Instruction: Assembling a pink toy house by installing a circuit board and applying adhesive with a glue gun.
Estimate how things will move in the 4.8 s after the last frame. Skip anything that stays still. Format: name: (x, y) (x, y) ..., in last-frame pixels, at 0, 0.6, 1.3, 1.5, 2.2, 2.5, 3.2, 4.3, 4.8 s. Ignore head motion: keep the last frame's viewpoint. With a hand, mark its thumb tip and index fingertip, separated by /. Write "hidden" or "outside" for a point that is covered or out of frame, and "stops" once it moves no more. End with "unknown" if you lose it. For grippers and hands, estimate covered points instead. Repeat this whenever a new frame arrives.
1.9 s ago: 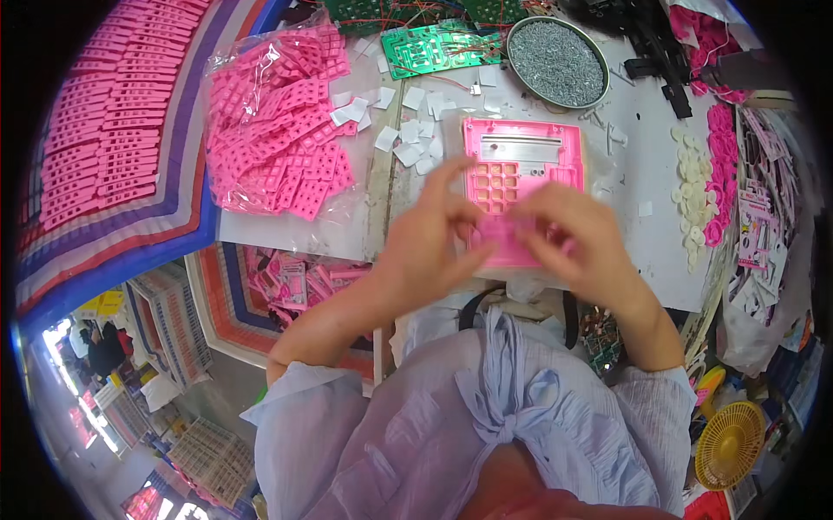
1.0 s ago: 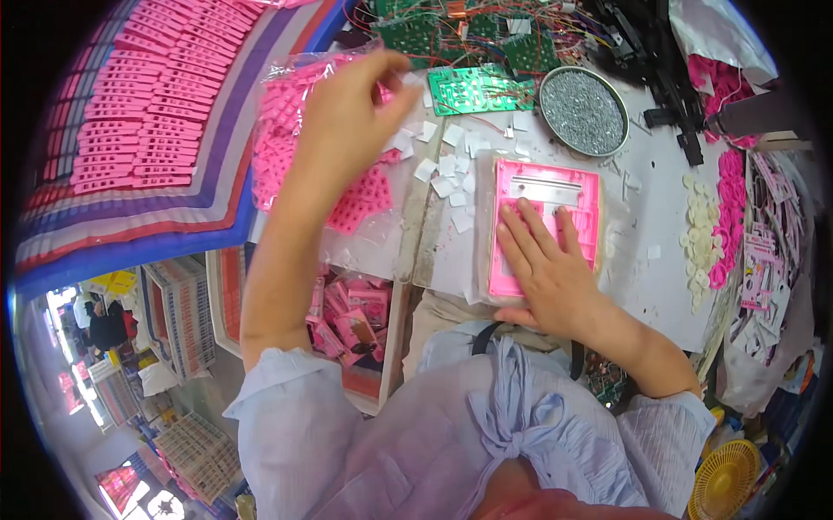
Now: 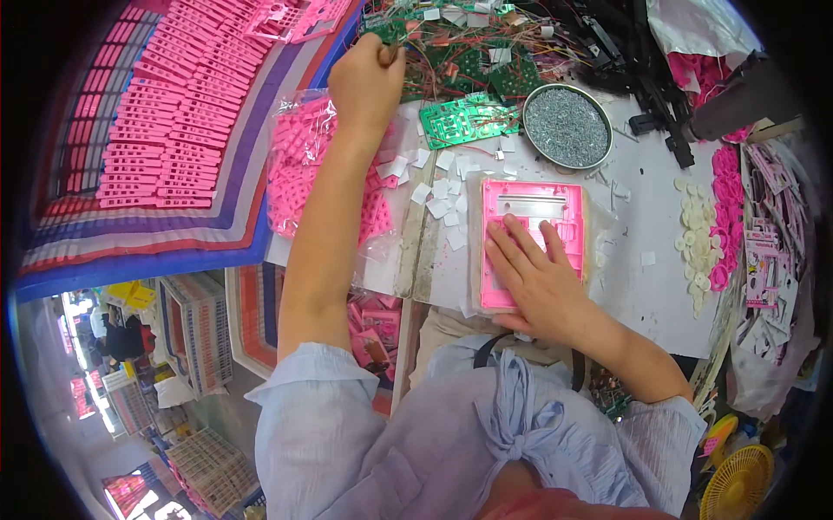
brown wired circuit board: (388, 55) (375, 113) (285, 258) (338, 251) (455, 247) (450, 247) (466, 276) (523, 259) (517, 238)
brown wired circuit board: hidden (528, 101) (509, 100) (510, 102) (512, 111) stops
left hand: (402, 54)/(380, 62) (397, 183)/(411, 164) (285, 261)/(272, 239) (322, 263)/(318, 225) (426, 236)/(458, 247) (424, 241)/(456, 248) (457, 285)/(483, 261) (490, 323)/(499, 278) (473, 322)/(476, 286)
right hand: (499, 319)/(493, 244) (411, 90)/(402, 98) (504, 143)/(501, 116) (438, 69)/(419, 36) (506, 249)/(514, 228) (504, 234)/(515, 223) (531, 258)/(497, 248) (522, 252)/(511, 227) (514, 232)/(512, 205)

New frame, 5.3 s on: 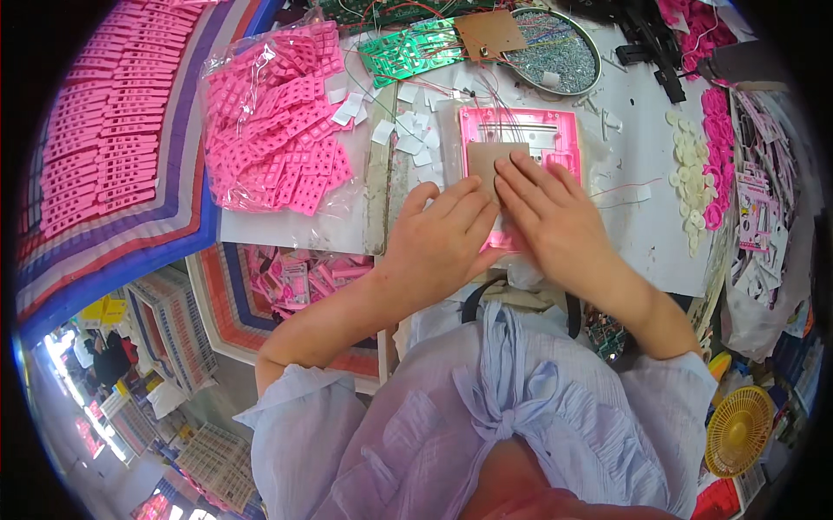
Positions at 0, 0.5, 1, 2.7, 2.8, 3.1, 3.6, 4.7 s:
gray electric screwdriver: (745, 61) (745, 61) (745, 61) (758, 194) (756, 192) (714, 150) (653, 130) (646, 125)
left hand: (491, 250)/(492, 207) (553, 56)/(550, 47) (565, 45)/(550, 43) (568, 32)/(556, 30) (567, 30)/(552, 28) (550, 78)/(527, 74) (502, 219)/(492, 216) (502, 214)/(499, 212)
right hand: (512, 224)/(501, 182) (511, 222)/(500, 177) (564, 190)/(566, 134) (680, 174)/(689, 122) (672, 170)/(682, 119) (601, 143)/(609, 96) (535, 134)/(550, 117) (526, 139)/(544, 115)

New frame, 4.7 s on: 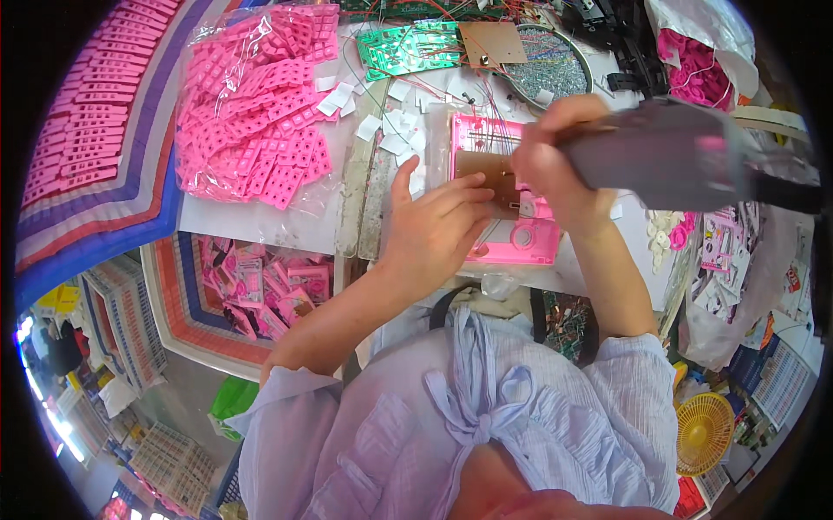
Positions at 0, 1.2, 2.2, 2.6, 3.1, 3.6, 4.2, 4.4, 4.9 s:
gray electric screwdriver: (644, 156) (618, 226) (605, 139) (644, 113) (715, 91) stops
left hand: (479, 222)/(478, 220) (463, 222)/(460, 218) (446, 229)/(439, 215) (475, 265)/(480, 255) (463, 223)/(466, 215) (469, 208)/(471, 201) (463, 215)/(463, 210) (466, 218)/(467, 212) (477, 215)/(476, 211)
right hand: (528, 154)/(548, 133) (490, 221)/(520, 205) (457, 145)/(482, 134) (501, 132)/(504, 63) (487, 201)/(471, 189) (491, 202)/(491, 196) (490, 201)/(492, 195) (493, 199)/(494, 189) (501, 225)/(507, 214)

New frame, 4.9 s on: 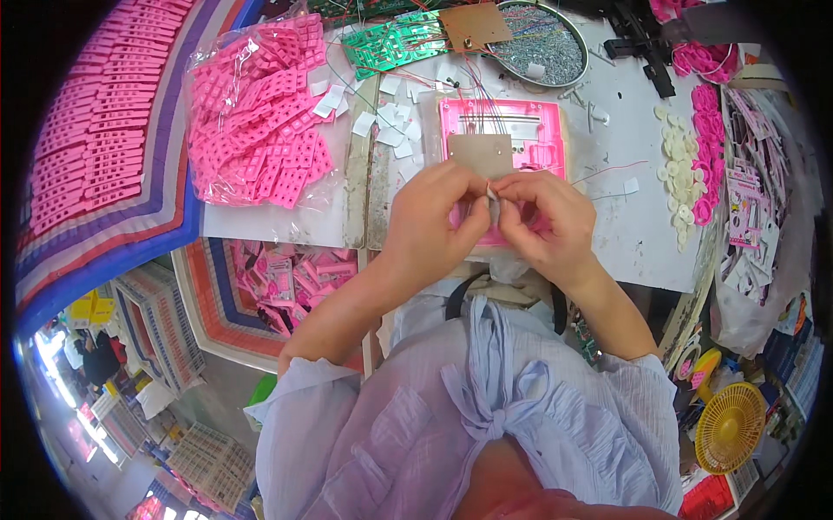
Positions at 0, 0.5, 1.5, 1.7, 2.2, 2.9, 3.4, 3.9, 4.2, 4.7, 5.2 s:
left hand: (480, 198)/(477, 194) (478, 201)/(479, 184) (438, 259)/(434, 225) (416, 185)/(438, 155) (479, 212)/(484, 204) (511, 253)/(524, 242) (507, 253)/(523, 242) (505, 256)/(526, 242) (502, 259)/(535, 246) (507, 259)/(536, 242) (482, 104)/(462, 84)
right hand: (504, 207)/(507, 195) (498, 221)/(501, 212) (495, 239)/(482, 215) (488, 246)/(479, 210) (519, 244)/(513, 210) (554, 251)/(557, 244) (547, 247)/(551, 239) (558, 245)/(558, 240) (551, 244)/(557, 237) (538, 174)/(543, 159) (506, 122)/(513, 121)

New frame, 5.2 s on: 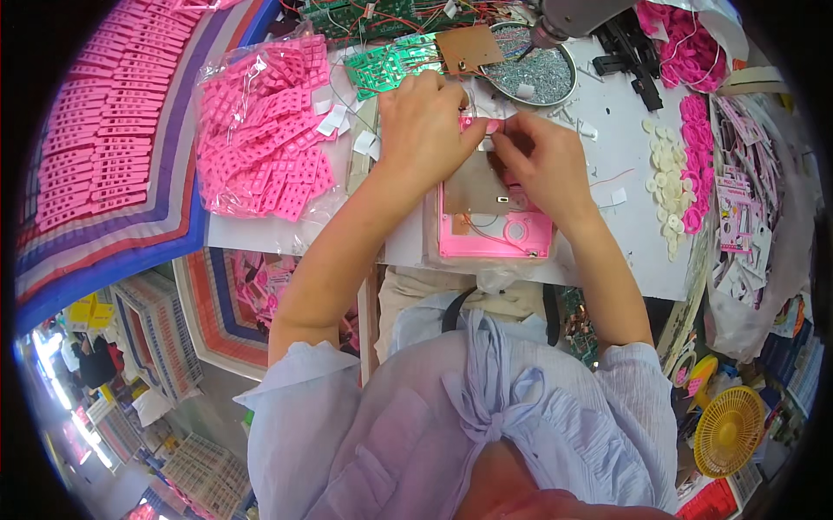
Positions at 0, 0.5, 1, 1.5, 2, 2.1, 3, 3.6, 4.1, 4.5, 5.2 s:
pink plastic window frame: hidden hidden hidden hidden hidden hidden hidden hidden (270, 6) outside outside
left hand: (476, 123)/(458, 104) (494, 131)/(502, 115) (491, 134)/(484, 125) (501, 150)/(500, 146) (497, 170)/(495, 162) (497, 159)/(494, 148) (493, 152)/(484, 150) (493, 145)/(502, 134) (381, 99)/(378, 88) (258, 7)/(246, 8) (248, 36)/(237, 33)
right hand: (498, 140)/(505, 139) (525, 131)/(514, 102) (523, 167)/(528, 159) (518, 203)/(519, 196) (517, 199)/(520, 188) (517, 192)/(521, 182) (526, 181)/(521, 170) (531, 196)/(521, 178) (526, 193)/(516, 164) (553, 200)/(546, 173) (554, 217)/(549, 197)

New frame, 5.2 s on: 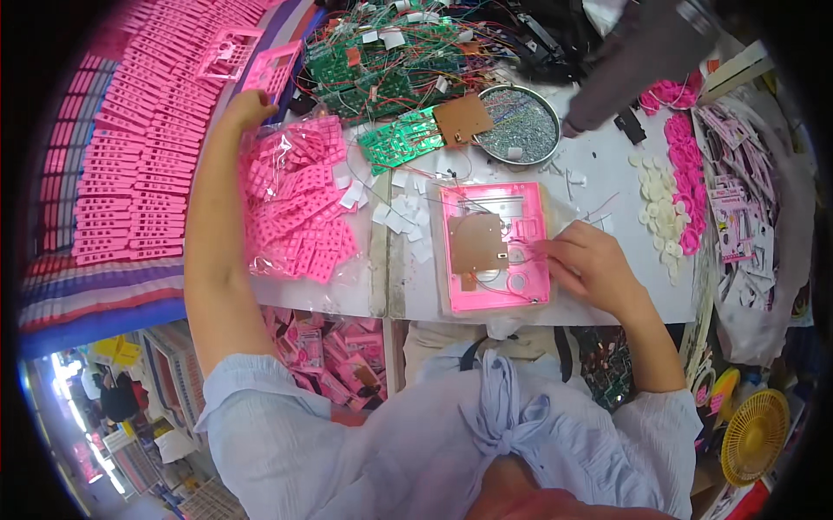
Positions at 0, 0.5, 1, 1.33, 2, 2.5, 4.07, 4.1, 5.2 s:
pink plastic window frame: (271, 73) (265, 89) stops
black plastic piece: hidden hidden hidden hidden (585, 112) (592, 115) (748, 365) (745, 366) (559, 183)
left hand: (270, 110)/(259, 107) (468, 187)/(453, 182) (470, 197)/(466, 193) (471, 200)/(471, 197) (471, 210)/(473, 204) (469, 219)/(470, 213) (438, 212)/(440, 205) (440, 211)/(442, 205) (468, 220)/(467, 213)
right hand: (550, 266)/(544, 248) (520, 221)/(514, 205) (482, 183)/(484, 182) (488, 197)/(488, 187) (508, 229)/(484, 195) (609, 127)/(587, 100) (741, 361)/(747, 358) (739, 366)/(746, 362) (620, 151)/(621, 142)

